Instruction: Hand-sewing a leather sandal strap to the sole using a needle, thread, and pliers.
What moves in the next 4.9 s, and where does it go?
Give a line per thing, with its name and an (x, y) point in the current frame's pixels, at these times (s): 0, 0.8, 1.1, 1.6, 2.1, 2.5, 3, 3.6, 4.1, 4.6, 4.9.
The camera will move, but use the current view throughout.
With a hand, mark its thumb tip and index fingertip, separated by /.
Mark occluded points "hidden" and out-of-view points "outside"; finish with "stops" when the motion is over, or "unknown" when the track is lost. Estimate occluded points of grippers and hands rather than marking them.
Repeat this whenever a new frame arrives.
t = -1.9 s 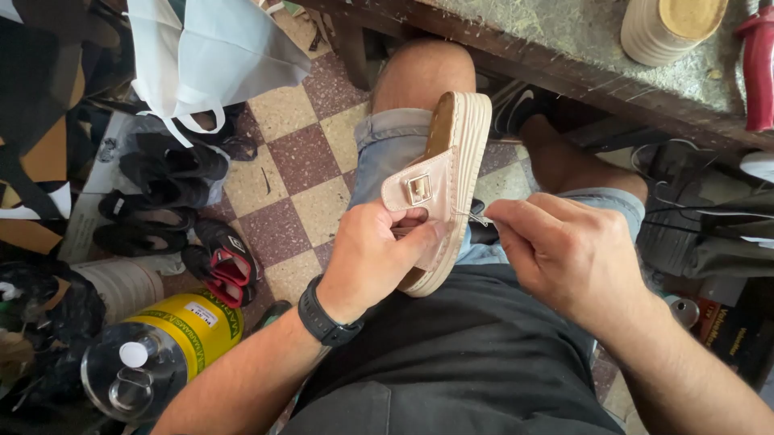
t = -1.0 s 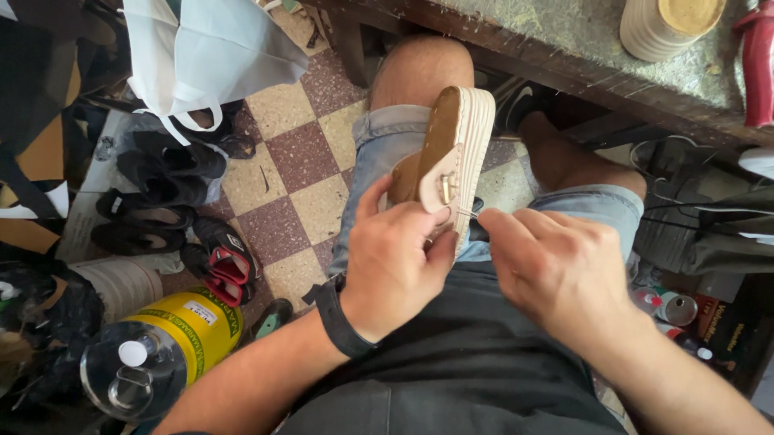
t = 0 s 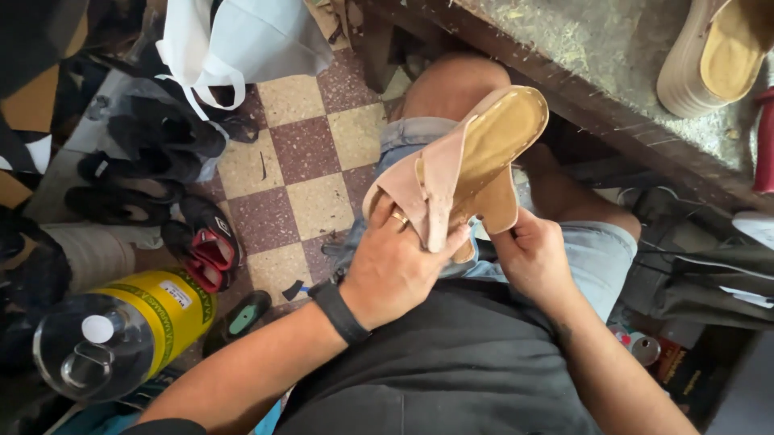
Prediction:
pink buckled platform sandal: (460, 163) (454, 166) (454, 166) (454, 164) (456, 165) (457, 161) (466, 138) (469, 138) (473, 155) (462, 162) (459, 160)
sewing needle with thread: hidden hidden hidden hidden hidden hidden hidden (472, 195) (490, 199) hidden hidden
left hand: (452, 248)/(463, 229) (450, 223)/(456, 215) (450, 223)/(459, 216) (449, 224)/(459, 215) (452, 222)/(459, 214) (447, 221)/(461, 214) (434, 207)/(444, 190) (435, 205)/(444, 191) (450, 221)/(473, 210) (459, 218)/(467, 213) (457, 219)/(467, 214)
right hand: (493, 220)/(498, 236) (497, 219)/(494, 231) (491, 218)/(490, 234) (481, 212)/(483, 237) (482, 214)/(478, 236) (487, 219)/(478, 236) (491, 211)/(486, 209) (496, 207)/(487, 203) (499, 214)/(495, 212) (479, 210)/(474, 223) (479, 208)/(478, 227)

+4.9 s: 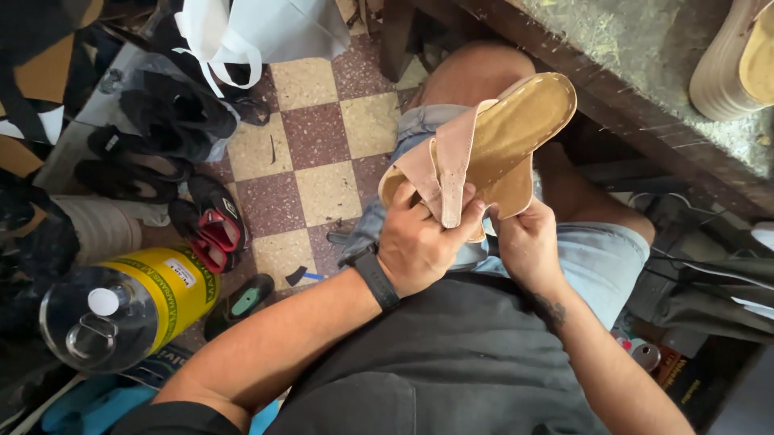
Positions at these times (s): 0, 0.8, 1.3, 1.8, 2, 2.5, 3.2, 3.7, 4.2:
pink buckled platform sandal: (479, 151) (480, 154) (480, 155) (472, 147) (467, 154) (477, 165) (482, 171) (486, 168) (491, 197)
left hand: (473, 211)/(484, 206) (467, 213)/(482, 207) (467, 215)/(482, 208) (469, 220)/(477, 199) (465, 223)/(480, 219) (477, 228)/(489, 221) (465, 220)/(476, 219) (434, 206)/(456, 207) (440, 166)/(468, 170)
right hand: (493, 202)/(490, 222) (501, 209)/(497, 227) (494, 205)/(493, 227) (484, 189)/(482, 190) (470, 201)/(475, 196) (492, 197)/(487, 198) (682, 69)/(678, 75) outside unknown

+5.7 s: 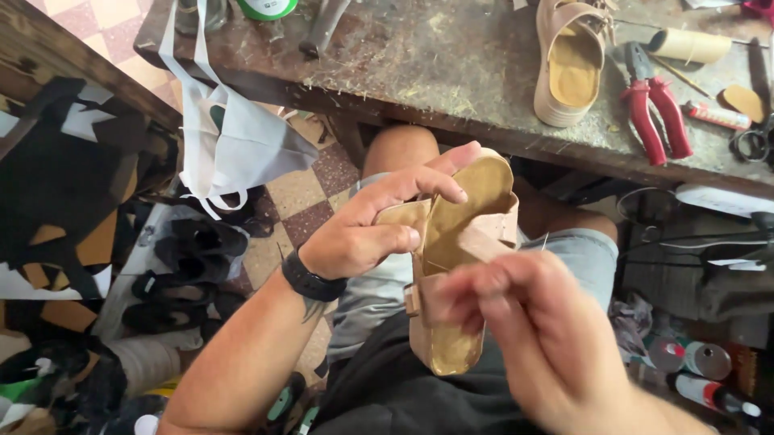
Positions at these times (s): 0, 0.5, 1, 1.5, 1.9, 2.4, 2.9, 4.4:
pink buckled platform sandal: (457, 254) (467, 264) (474, 262) (472, 261) (474, 264) (456, 269) (457, 266) (462, 273)
sewing needle with thread: hidden (452, 266) (444, 272) (447, 269) (466, 259) hidden hidden hidden
left hand: (416, 244)/(462, 203) (418, 258)/(476, 212) (421, 253)/(473, 200) (420, 255)/(477, 198) (411, 257)/(488, 184) (474, 240)/(468, 215) (449, 249)/(489, 202) (450, 250)/(471, 210)
right hand: (500, 301)/(491, 289) (488, 281)/(475, 262) (481, 291)/(472, 278) (485, 285)/(475, 275) (493, 269)/(484, 255) (489, 262)/(487, 260) (488, 260)/(485, 252) (514, 272)/(493, 252)

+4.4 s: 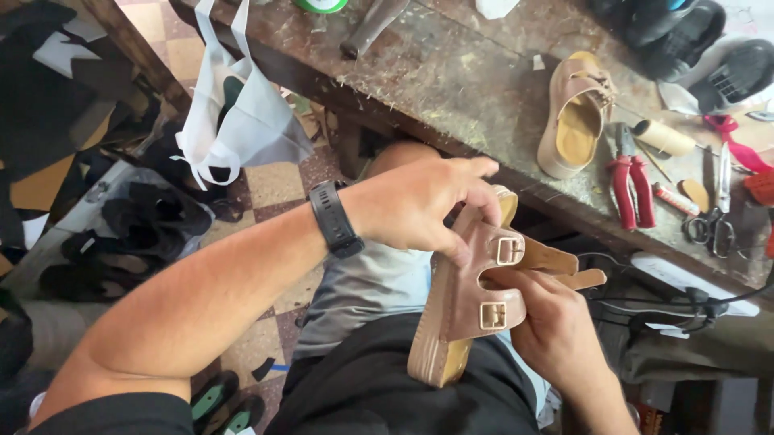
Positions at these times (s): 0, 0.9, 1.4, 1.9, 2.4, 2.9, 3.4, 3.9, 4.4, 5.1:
pink buckled platform sandal: (469, 288) (474, 293) (490, 295) (495, 301) (495, 302) (504, 292) (485, 285) (485, 282) (489, 286) (494, 288)
sewing needle with thread: hidden hidden hidden hidden hidden (496, 286) (522, 260) (503, 248) (512, 250) (503, 256)
left hand: (462, 264)/(489, 232) (464, 271)/(493, 240) (479, 276)/(500, 246) (481, 279)/(508, 253) (484, 281)/(507, 254) (481, 267)/(514, 276) (490, 236)/(509, 235) (516, 237)/(521, 236) (512, 234)/(525, 243) (515, 237)/(520, 262)
right hand: (509, 297)/(492, 276) (500, 299)/(478, 294) (496, 295)/(479, 298) (492, 293)/(475, 293) (504, 308)/(479, 305) (516, 297)/(489, 289) (543, 283)/(530, 274) (510, 264)/(494, 256) (521, 268)/(505, 264) (509, 269)/(489, 268)

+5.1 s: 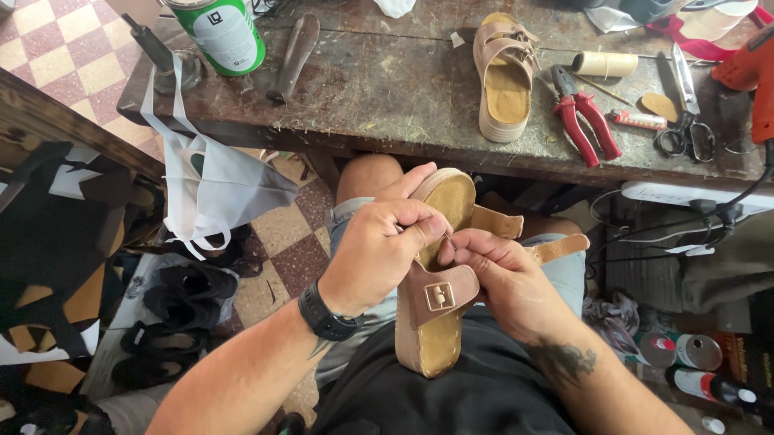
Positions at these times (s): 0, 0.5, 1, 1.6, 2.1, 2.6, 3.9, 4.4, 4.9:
sewing needle with thread: (450, 239) (448, 234) (449, 234) (443, 236) (440, 254) (437, 273) hidden hidden hidden
left hand: (440, 222)/(452, 244) (439, 221)/(453, 241) (438, 223)/(447, 231) (431, 221)/(434, 232) (430, 222)/(437, 237) (401, 254)/(439, 210) (405, 256)/(463, 205) (421, 261)/(436, 228) (425, 259)/(441, 229)
right hand: (459, 250)/(442, 255) (456, 250)/(445, 254) (457, 247)/(444, 251) (451, 243)/(432, 244) (449, 242)/(438, 252) (471, 285)/(459, 270) (468, 274)/(466, 256) (462, 285)/(464, 269) (467, 285)/(471, 278)

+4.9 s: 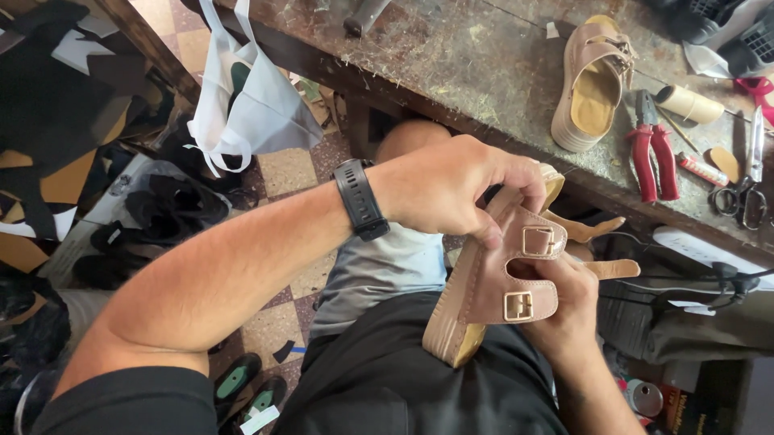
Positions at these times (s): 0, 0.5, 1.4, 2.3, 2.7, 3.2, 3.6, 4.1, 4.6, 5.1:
pink buckled platform sandal: (498, 268) (496, 271) (496, 276) (497, 276) (496, 273) (495, 271) (487, 265) (470, 276) (472, 281) (474, 269)
sewing needle with thread: hidden hidden hidden (473, 260) (471, 256) (465, 253) (460, 268) hidden hidden hidden
left hand: (492, 242)/(526, 215) (490, 245)/(525, 222) (491, 254)/(524, 228) (493, 254)/(522, 228) (491, 252)/(519, 223) (488, 252)/(520, 215) (510, 223)/(545, 169) (509, 219)/(520, 183) (526, 209)/(520, 175) (522, 193)/(509, 174)
right hand: (509, 280)/(515, 274) (505, 272)/(526, 297) (511, 282)/(517, 277) (517, 273)/(531, 268) (531, 267)/(533, 276) (516, 274)/(520, 264) (540, 302)/(547, 289) (484, 271)/(467, 274) (485, 251)/(478, 261) (494, 239)/(487, 243)

